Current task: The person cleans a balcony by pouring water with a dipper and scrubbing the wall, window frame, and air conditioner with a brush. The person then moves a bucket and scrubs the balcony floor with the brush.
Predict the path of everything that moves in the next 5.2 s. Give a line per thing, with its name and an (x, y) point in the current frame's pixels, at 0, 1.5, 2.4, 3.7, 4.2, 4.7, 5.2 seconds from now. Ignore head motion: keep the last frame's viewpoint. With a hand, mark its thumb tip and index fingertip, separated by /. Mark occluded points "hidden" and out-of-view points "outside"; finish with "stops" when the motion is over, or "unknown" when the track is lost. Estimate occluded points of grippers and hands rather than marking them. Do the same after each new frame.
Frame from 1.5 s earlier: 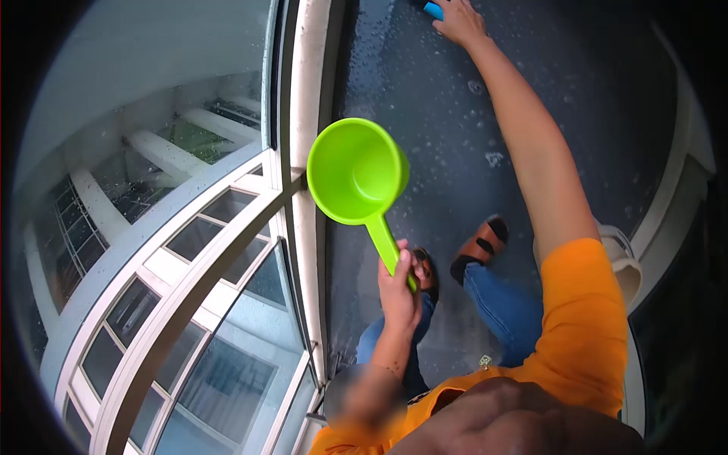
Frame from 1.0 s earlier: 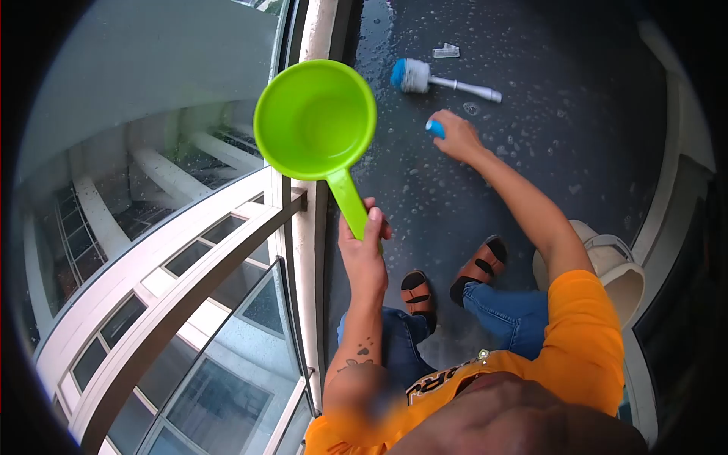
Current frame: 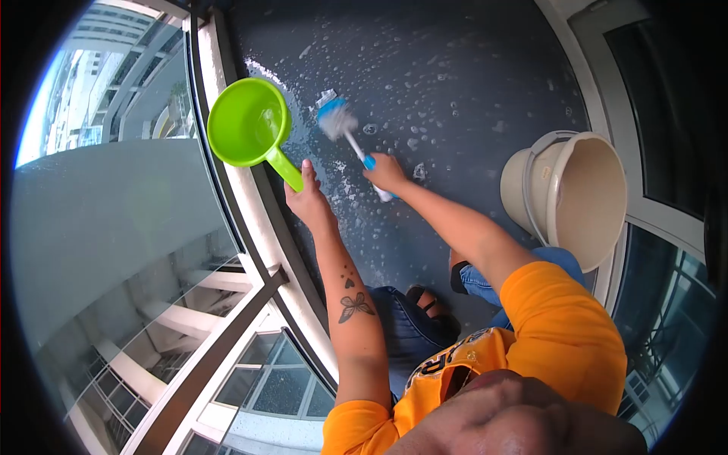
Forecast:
green plastic dipper: (251, 125) (224, 193) (251, 205) (294, 140) (281, 138) (279, 147) (324, 150)
white and blue scrub brush: (354, 143) (334, 186) (458, 87) (346, 303) (311, 261) (305, 166) (406, 223)
left hand: (308, 158)/(304, 164) (284, 166)/(279, 158) (276, 192)/(270, 188) (334, 179)/(328, 174) (331, 177)/(326, 169) (328, 186)/(325, 181) (343, 171)/(335, 166)
right hand: (365, 168)/(371, 161) (346, 200)/(349, 203) (455, 93)/(469, 94) (368, 274)/(369, 269) (351, 247)/(355, 235) (331, 200)/(332, 187) (423, 216)/(429, 204)

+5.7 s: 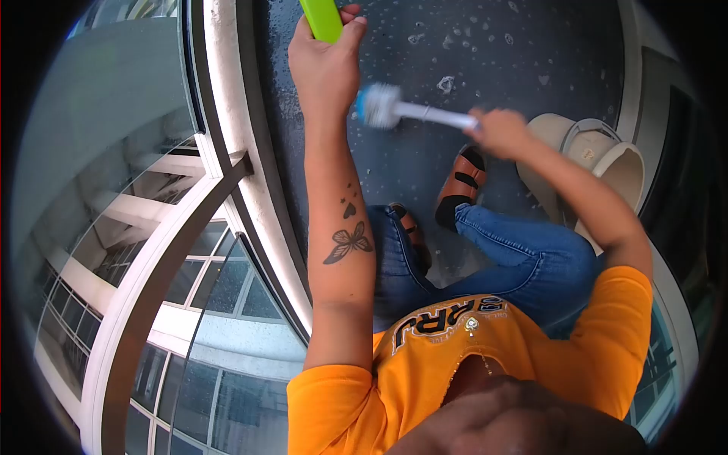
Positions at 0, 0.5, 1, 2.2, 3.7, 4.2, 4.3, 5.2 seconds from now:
green plastic dipper: (322, 16) (321, 37) (325, 58) outside outside outside outside outside
white and blue scrub brush: (423, 113) (551, 47) (504, 89) outside (443, 93) outside (386, 65) (506, 29)
left hand: (366, 16)/(353, 14) (362, 26)/(348, 24) (362, 38)/(351, 36) (319, 31)/(307, 34) (389, 16)/(377, 16) (322, 32)/(310, 33) (320, 30)/(308, 31) (440, 24)/(426, 16)
right hand: (471, 129)/(479, 115) (566, 60)/(573, 60) (541, 96)/(545, 87) (506, 33)/(511, 29) (483, 93)/(486, 88) (506, 30)/(514, 25) (431, 76)/(435, 66) (540, 64)/(541, 62)

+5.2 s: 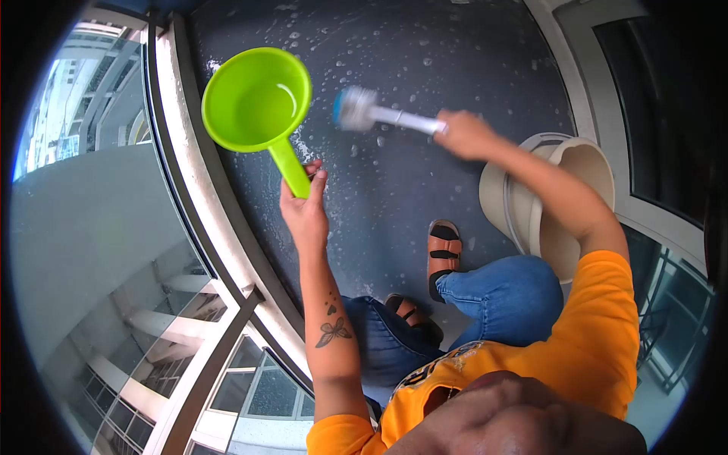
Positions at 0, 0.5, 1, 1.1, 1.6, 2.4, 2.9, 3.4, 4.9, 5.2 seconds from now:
green plastic dipper: (259, 105) (358, 82) (347, 88) (339, 90) (407, 94) (402, 86) (392, 91) (383, 88) (301, 100) (184, 97)
white and blue scrub brush: (398, 117) (402, 169) (403, 188) (401, 183) (428, 193) (427, 186) (420, 191) (421, 188) (375, 198) (259, 230)
beige plastic bucket: (548, 205) (548, 205) (548, 205) (550, 201) (555, 271) (516, 356) (540, 299) (544, 306) (558, 204) (478, 165)
left hand: (322, 169)/(313, 165) (414, 170)/(403, 160) (397, 161)/(385, 145) (394, 158)/(380, 143) (428, 171)/(423, 153) (427, 160)/(421, 145) (421, 164)/(414, 150) (421, 162)/(412, 148) (370, 168)/(356, 155) (247, 192)/(238, 171)
right hand: (439, 132)/(444, 126) (421, 180)/(420, 172) (543, 251)/(563, 227) (527, 266)/(540, 242) (580, 335)/(591, 317) (544, 361)/(539, 354) (571, 324)/(565, 318) (571, 338)/(566, 328) (612, 246)/(606, 239) (578, 229)/(566, 216)

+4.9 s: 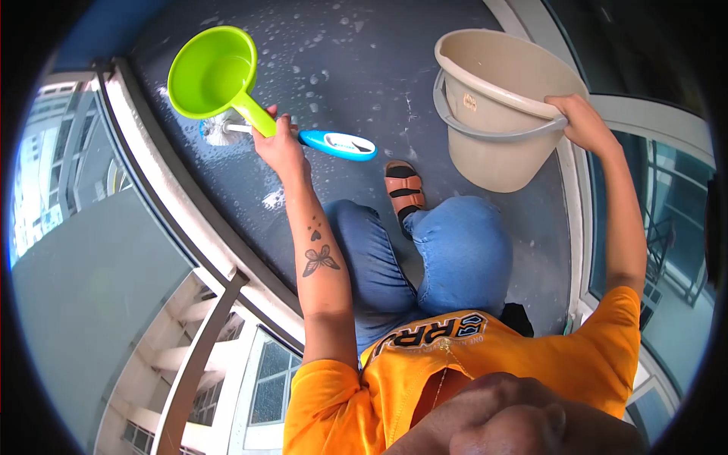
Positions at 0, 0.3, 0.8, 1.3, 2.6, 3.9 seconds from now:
green plastic dipper: (215, 76) (129, 95) (73, 165) (72, 151) (32, 165) hidden
white and blue scrub brush: (298, 136) (201, 185) (135, 250) (130, 243) (160, 239) (169, 239)
beige plastic bucket: (506, 110) (390, 93) (256, 198) (236, 187) (253, 155) (244, 99)
left hand: (286, 112)/(271, 105) (184, 154)/(177, 142) (113, 210)/(105, 200) (108, 204)/(102, 195) (120, 206)/(100, 202) (126, 201)/(102, 196)
right hand: (564, 119)/(554, 113) (487, 86)/(466, 76) (254, 133)/(242, 141) (223, 105)/(201, 120) (312, 135)/(287, 133) (316, 48)/(296, 31)

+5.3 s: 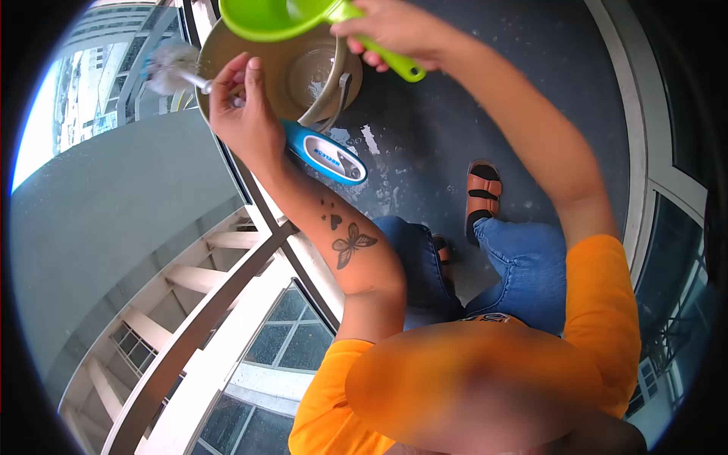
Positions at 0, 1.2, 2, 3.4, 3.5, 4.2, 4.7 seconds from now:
green plastic dipper: (290, 14) (290, 74) stops
white and blue scrub brush: (279, 127) (471, 79) (498, 70) (443, 124) (516, 70) (506, 99) (455, 183)
left hand: (257, 57)/(248, 58) (453, 38)/(385, 7) (447, 73)/(438, 70) (139, 146)/(153, 123) (136, 154)/(148, 133) (161, 99)/(162, 66) (148, 110)/(162, 92)
right hand: (328, 30)/(337, 37) (468, 73)/(448, 51) (505, 95)/(505, 87) (484, 139)/(486, 127) (526, 85)/(534, 81) (534, 119)/(542, 114) (502, 183)/(508, 174)

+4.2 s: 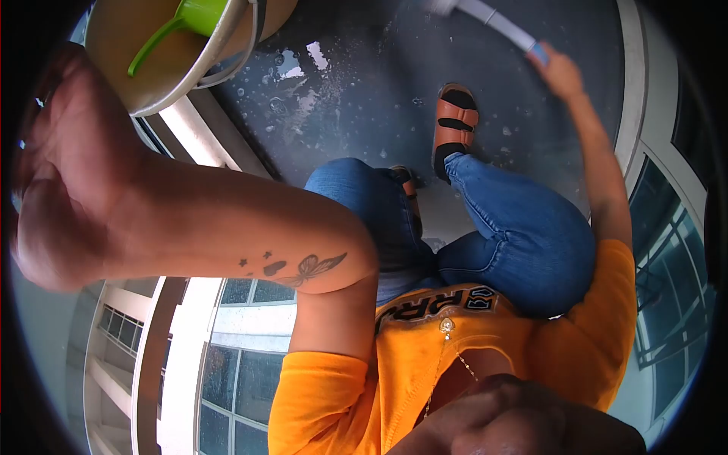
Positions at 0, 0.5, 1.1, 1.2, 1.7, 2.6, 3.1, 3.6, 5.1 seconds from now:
white and blue scrub brush: (496, 22) (426, 112) (534, 122) (503, 152) (572, 43) hidden hidden hidden hidden
right hand: (530, 51)/(540, 47) (485, 117)/(492, 106) (548, 172)/(555, 164) (529, 208)/(534, 200) (574, 55)/(573, 46) (683, 156)/(676, 144) unknown

